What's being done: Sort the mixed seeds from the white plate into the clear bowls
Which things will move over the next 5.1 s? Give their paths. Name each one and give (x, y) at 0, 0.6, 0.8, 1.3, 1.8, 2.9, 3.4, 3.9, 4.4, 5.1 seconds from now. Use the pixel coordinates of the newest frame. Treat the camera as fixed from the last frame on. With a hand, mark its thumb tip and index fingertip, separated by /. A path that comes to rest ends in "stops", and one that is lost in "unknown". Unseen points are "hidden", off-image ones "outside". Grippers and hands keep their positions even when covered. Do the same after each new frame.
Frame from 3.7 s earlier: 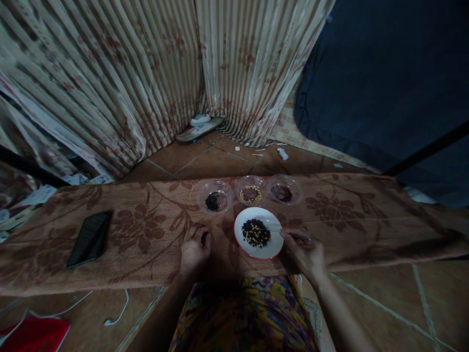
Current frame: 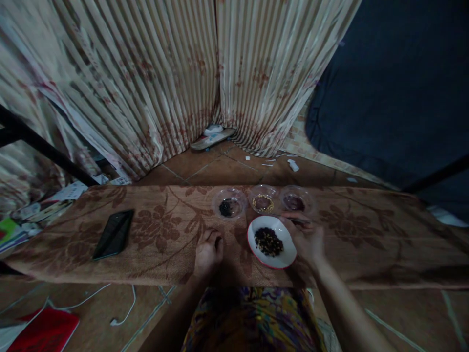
metal tweezers: (294, 219) (285, 236) (284, 236) (282, 236) (282, 237) (282, 237) (282, 237) (284, 228) (277, 219) (277, 236)
right hand: (283, 218)/(281, 219) (280, 235)/(277, 237) (279, 236)/(275, 238) (277, 237)/(273, 237) (277, 238)/(273, 238) (277, 239)/(273, 240) (277, 238)/(273, 239) (277, 228)/(274, 230) (272, 218)/(270, 220) (272, 237)/(270, 238)

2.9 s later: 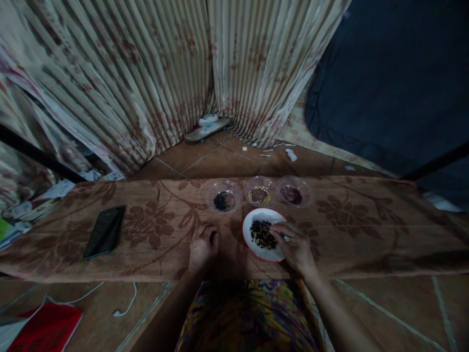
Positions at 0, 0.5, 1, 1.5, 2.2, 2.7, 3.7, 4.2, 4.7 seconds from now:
metal tweezers: (278, 230) (277, 230) (279, 221) (272, 212) (272, 229) (272, 230) (272, 230) (265, 209) (285, 218)
right hand: (273, 232)/(269, 233) (273, 231)/(269, 232) (272, 221)/(269, 223) (267, 211)/(265, 213) (267, 230)/(265, 231) (268, 231)/(265, 232) (268, 231)/(265, 233) (259, 208)/(257, 211) (280, 218)/(279, 218)

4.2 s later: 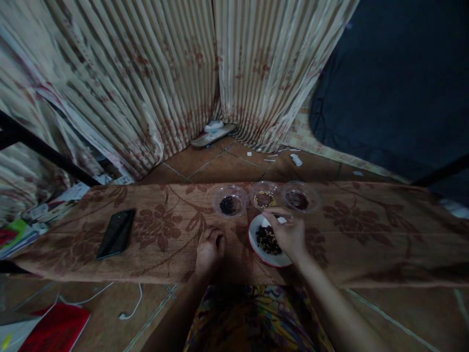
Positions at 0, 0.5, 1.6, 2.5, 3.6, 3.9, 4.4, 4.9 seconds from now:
metal tweezers: (271, 213) (291, 223) (284, 233) (290, 230) (283, 236) (282, 236) (281, 237) (279, 220)
right hand: (265, 213)/(263, 216) (286, 222)/(285, 223) (280, 234)/(277, 235) (285, 230)/(284, 230) (277, 237)/(275, 238) (277, 237)/(274, 238) (276, 237)/(274, 238) (273, 220)/(272, 222)

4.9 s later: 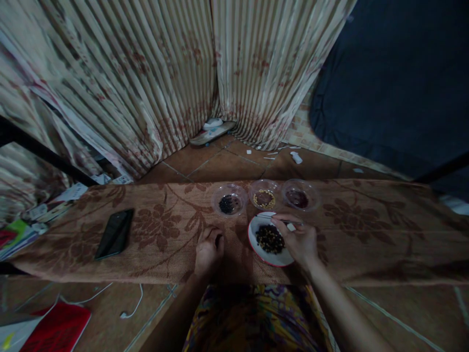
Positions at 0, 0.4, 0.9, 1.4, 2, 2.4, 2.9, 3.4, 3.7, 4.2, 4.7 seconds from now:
metal tweezers: (279, 219) (268, 208) (285, 236) (281, 236) (273, 213) (273, 212) (283, 235) stops
right hand: (273, 219)/(272, 221) (263, 209)/(260, 209) (279, 235)/(279, 236) (276, 235)/(275, 237) (267, 213)/(265, 212) (268, 212)/(265, 212) (277, 235)/(276, 236) stops

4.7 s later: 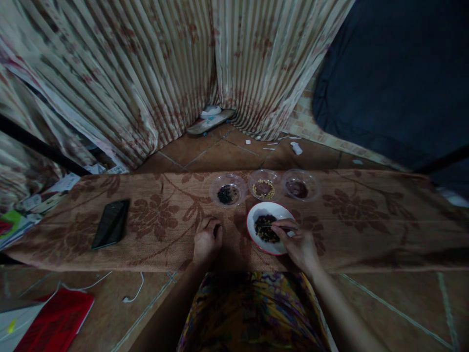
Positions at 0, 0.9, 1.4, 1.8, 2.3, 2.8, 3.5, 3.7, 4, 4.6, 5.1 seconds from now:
metal tweezers: (279, 227) (273, 202) (285, 210) (278, 226) (277, 225) (277, 226) (277, 228) (277, 228) (277, 227) (265, 198) (284, 224)
right hand: (273, 226)/(272, 227) (266, 202)/(264, 204) (279, 210)/(277, 211) (272, 226)/(269, 227) (271, 226)/(269, 227) (271, 226)/(268, 227) (272, 228)/(268, 229) (271, 228)/(268, 230) (272, 228)/(269, 230) (258, 195)/(256, 198) (280, 224)/(279, 225)

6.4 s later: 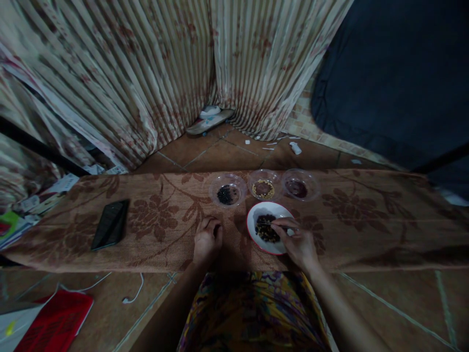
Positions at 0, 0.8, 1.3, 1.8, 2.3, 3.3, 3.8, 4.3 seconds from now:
metal tweezers: (279, 226) (286, 209) (284, 225) (283, 226) (283, 225) (290, 219) (282, 226) (282, 225)
right hand: (274, 226)/(271, 226) (281, 208)/(279, 209) (278, 224)/(276, 225) (278, 224)/(275, 226) (278, 224)/(276, 225) (285, 219)/(283, 219) (276, 225)/(274, 226) (277, 225)/(274, 226)

